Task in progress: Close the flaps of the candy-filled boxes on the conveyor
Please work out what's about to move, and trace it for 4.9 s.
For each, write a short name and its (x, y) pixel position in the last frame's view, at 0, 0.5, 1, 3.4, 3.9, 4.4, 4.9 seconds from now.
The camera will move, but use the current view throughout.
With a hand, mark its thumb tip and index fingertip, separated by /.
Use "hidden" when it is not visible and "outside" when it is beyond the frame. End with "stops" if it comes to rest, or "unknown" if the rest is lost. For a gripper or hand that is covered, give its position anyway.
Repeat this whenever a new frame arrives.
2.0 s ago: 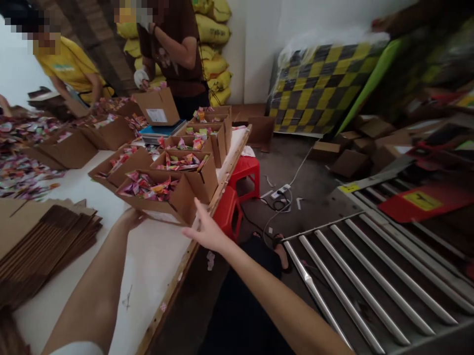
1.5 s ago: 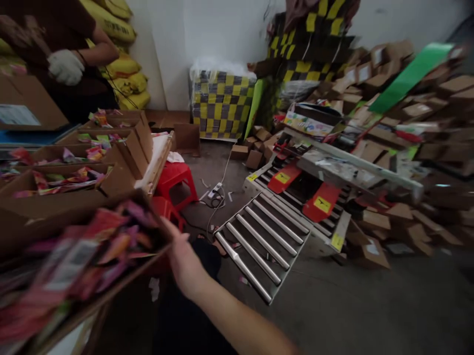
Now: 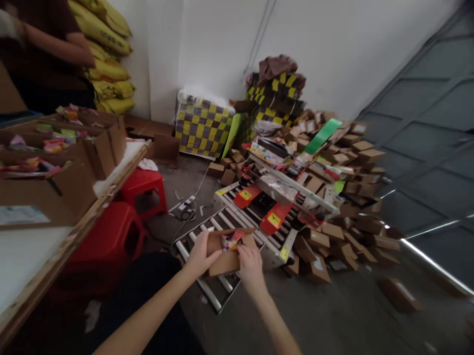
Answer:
cardboard box of candy: (44, 189) (44, 189) (44, 189) hidden (226, 251) (232, 241) (230, 245)
left hand: (217, 250)/(212, 230) (222, 259)/(217, 260) (231, 241)/(229, 234) unknown
right hand: (240, 255)/(235, 247) (240, 253)/(249, 240) (235, 253)/(233, 249) unknown

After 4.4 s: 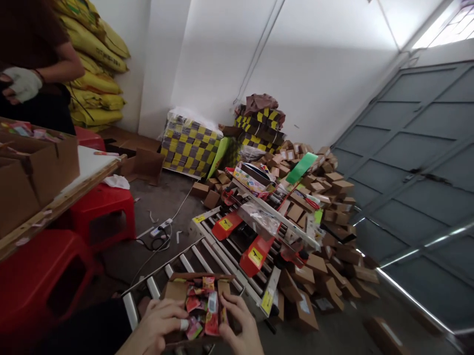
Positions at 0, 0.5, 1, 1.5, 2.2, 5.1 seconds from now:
cardboard box of candy: (197, 307) (197, 306) (189, 314) (188, 316) (190, 306) hidden
cardboard box of candy: (11, 197) (11, 197) (11, 197) (11, 197) (11, 197) (204, 315)
left hand: (166, 350)/(187, 331) (178, 295)/(176, 264) (178, 322)/(168, 289) (179, 328)/(173, 321) (191, 284)/(187, 288) unknown
right hand: (220, 333)/(220, 303) (211, 293)/(217, 295) (195, 300)/(192, 303) (213, 307)/(209, 312) (195, 290)/(201, 286) (250, 340)/(237, 317)

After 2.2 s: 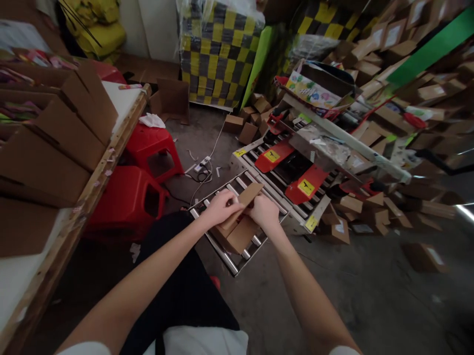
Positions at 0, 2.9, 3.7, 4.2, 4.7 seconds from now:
cardboard box of candy: (22, 227) (254, 228) (252, 227) (250, 224) (249, 222)
right hand: (242, 208)/(247, 206) (300, 245)/(284, 229) (267, 222)/(262, 221) (267, 220)/(263, 209) (250, 211)/(246, 215)

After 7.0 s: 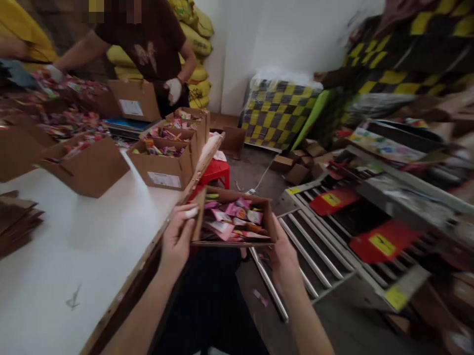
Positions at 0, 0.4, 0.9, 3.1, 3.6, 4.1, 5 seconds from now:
cardboard box of candy: (233, 219) (339, 279) (327, 268) hidden hidden hidden hidden
cardboard box of candy: (161, 164) (161, 164) (161, 164) (126, 183) (306, 259) (320, 260) (314, 257)
right hand: (279, 236)/(270, 213) (363, 306)/(361, 280) (346, 274)/(353, 271) (163, 206)/(177, 179) (343, 291)/(349, 271) (346, 274)/(342, 275) (306, 246)/(299, 246)

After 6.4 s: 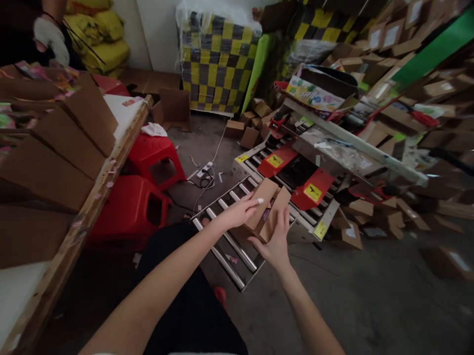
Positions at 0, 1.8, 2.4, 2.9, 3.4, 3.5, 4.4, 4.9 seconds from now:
cardboard box of candy: (30, 232) (86, 244) (271, 235) (271, 216) (268, 217) (268, 218) (264, 236) (266, 220)
left hand: (254, 208)/(262, 202) (28, 266)/(54, 237) (252, 258)/(253, 231) (251, 215)/(238, 187) (251, 218)/(242, 195) (253, 217)/(248, 194) (248, 230)/(243, 228) (225, 236)/(232, 233)

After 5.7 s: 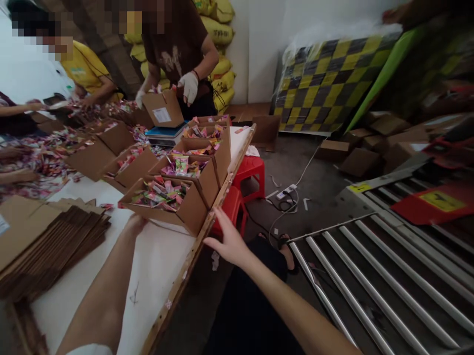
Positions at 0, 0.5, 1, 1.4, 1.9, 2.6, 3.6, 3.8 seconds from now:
cardboard box of candy: (164, 203) (183, 216) (401, 289) (424, 304) (431, 303) (433, 302) (408, 291) (407, 293)
right hand: (206, 238)/(214, 208) (239, 258)/(248, 210) outside outside (362, 291)/(357, 296) outside (455, 336)/outside outside/(471, 345)

